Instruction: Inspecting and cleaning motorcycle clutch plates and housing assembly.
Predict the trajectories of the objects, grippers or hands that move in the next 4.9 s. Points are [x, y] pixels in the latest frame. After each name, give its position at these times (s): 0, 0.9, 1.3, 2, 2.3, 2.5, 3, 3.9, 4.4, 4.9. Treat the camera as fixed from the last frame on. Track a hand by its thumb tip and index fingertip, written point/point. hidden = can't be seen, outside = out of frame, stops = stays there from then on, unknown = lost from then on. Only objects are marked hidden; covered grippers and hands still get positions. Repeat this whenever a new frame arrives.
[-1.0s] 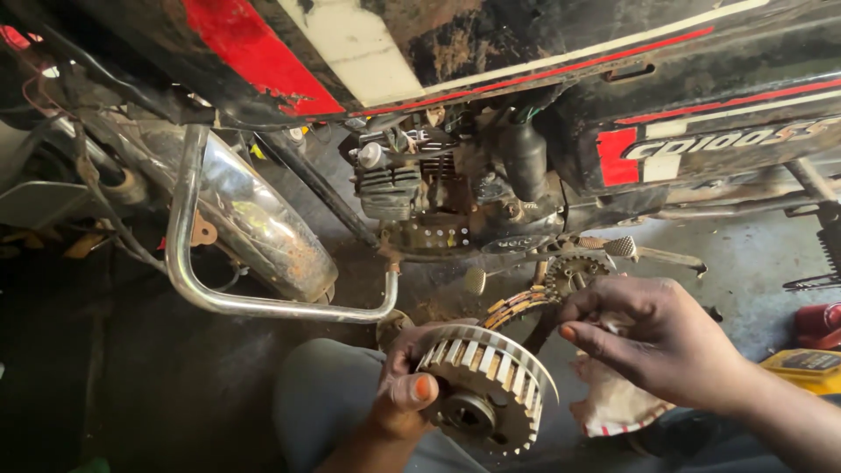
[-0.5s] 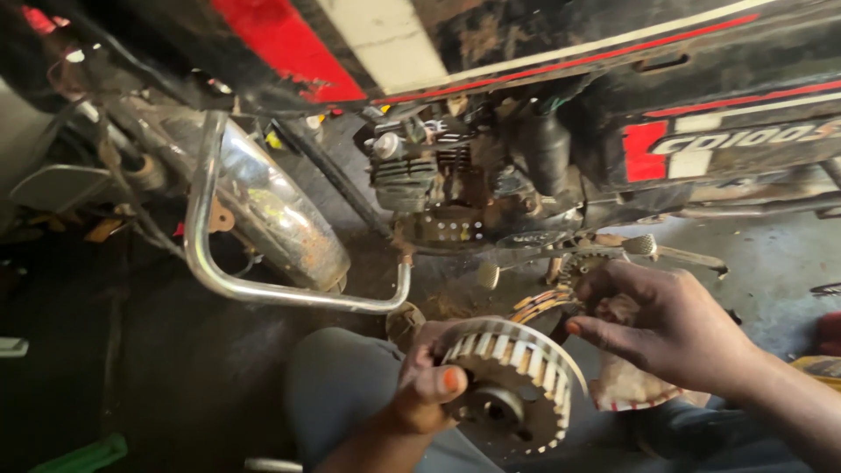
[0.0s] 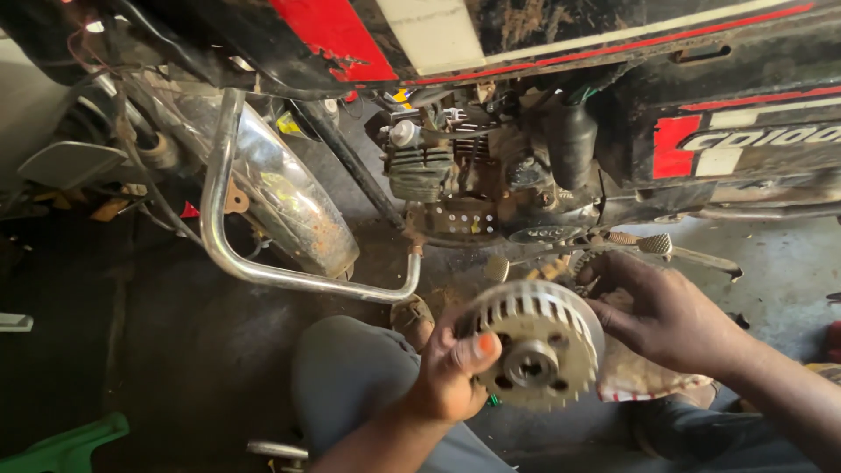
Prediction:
splined metal clutch hub: [531, 347] [497, 270] [481, 315] [494, 370] [482, 288] [520, 313] [542, 321] [506, 283] [521, 290] [539, 299]
stack of clutch plates: [552, 271] [520, 261] [508, 257] [545, 322] [586, 265] [585, 269] [596, 299] hidden hidden hidden
dark clutch friction ring: hidden hidden hidden hidden hidden hidden hidden [652, 231] [576, 293] [543, 301]
white rag with red stripes: [641, 371] [406, 468] stops
left hand: [482, 341]/[517, 303] [445, 258]/[480, 238] [418, 287]/[485, 270] [427, 322]/[483, 316] [423, 272]/[474, 228] [461, 282]/[534, 258] [486, 287]/[541, 255] [447, 267]/[486, 249] [450, 267]/[501, 250] [460, 274]/[517, 261]
right hand: [580, 307]/[579, 280] [492, 471]/[468, 457] [577, 319]/[574, 304] [579, 324]/[550, 318] [633, 293]/[615, 289] [603, 311]/[619, 293] [598, 313]/[577, 286] [738, 229]/[715, 215] [642, 277]/[615, 259] [614, 287]/[592, 271]

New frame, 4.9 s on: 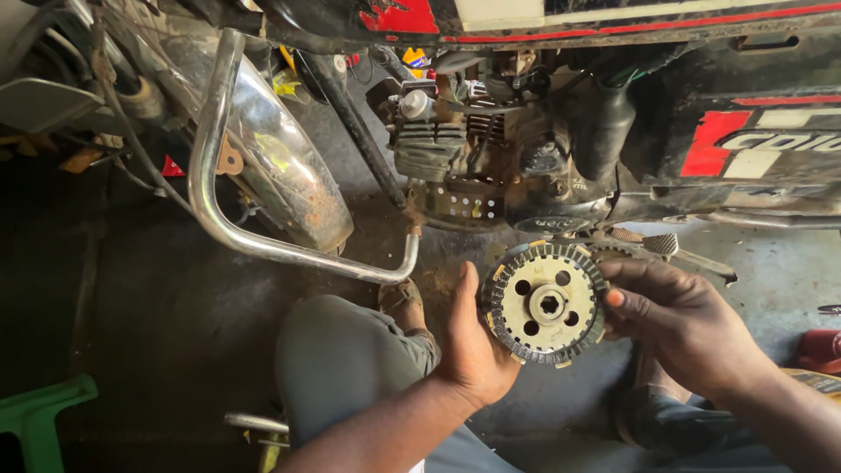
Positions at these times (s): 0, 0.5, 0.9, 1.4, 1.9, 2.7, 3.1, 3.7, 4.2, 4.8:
splined metal clutch hub: [545, 301] [535, 291] [523, 280] [522, 280] [531, 282] [528, 282] [523, 281] [523, 282] [525, 281] [517, 279]
dark clutch friction ring: [547, 302] [570, 311] [531, 315] [528, 300] [531, 285] [527, 284] [522, 282] [520, 284] [523, 282] [514, 283]
left hand: [465, 266]/[526, 258] [458, 261]/[515, 251] [447, 251]/[499, 241] [444, 255]/[492, 245] [444, 254]/[503, 241] [443, 253]/[498, 239] [441, 255]/[498, 242] [441, 256]/[499, 245] [439, 253]/[495, 241] [433, 253]/[491, 238]
right hand: [623, 296]/[601, 276] [653, 324]/[645, 308] [620, 362]/[610, 340] [605, 331]/[590, 316] [598, 315]/[595, 300] [593, 311]/[593, 302] [579, 313]/[587, 299] [580, 311]/[583, 304] [584, 319]/[590, 313] [575, 317]/[573, 306]

